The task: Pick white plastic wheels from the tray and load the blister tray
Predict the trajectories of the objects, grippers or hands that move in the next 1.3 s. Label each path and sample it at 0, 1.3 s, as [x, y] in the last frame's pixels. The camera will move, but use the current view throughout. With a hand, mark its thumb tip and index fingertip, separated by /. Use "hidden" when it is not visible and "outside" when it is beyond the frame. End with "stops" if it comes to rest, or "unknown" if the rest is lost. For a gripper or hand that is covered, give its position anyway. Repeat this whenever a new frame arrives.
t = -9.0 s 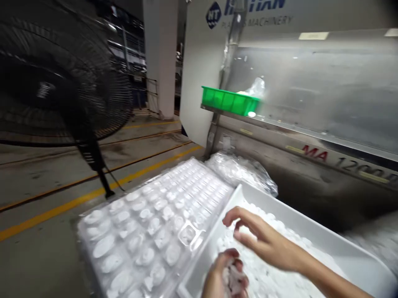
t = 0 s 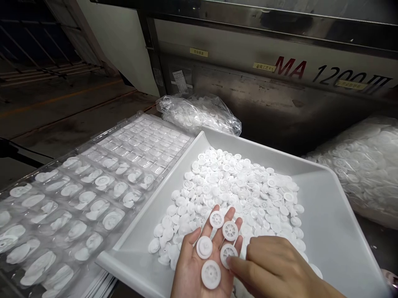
handful of white plastic wheels: [218, 248] [233, 258]
left hand: [205, 226]/[218, 210] [223, 234]/[243, 217]
right hand: [249, 274]/[231, 268] [245, 279]/[250, 264]

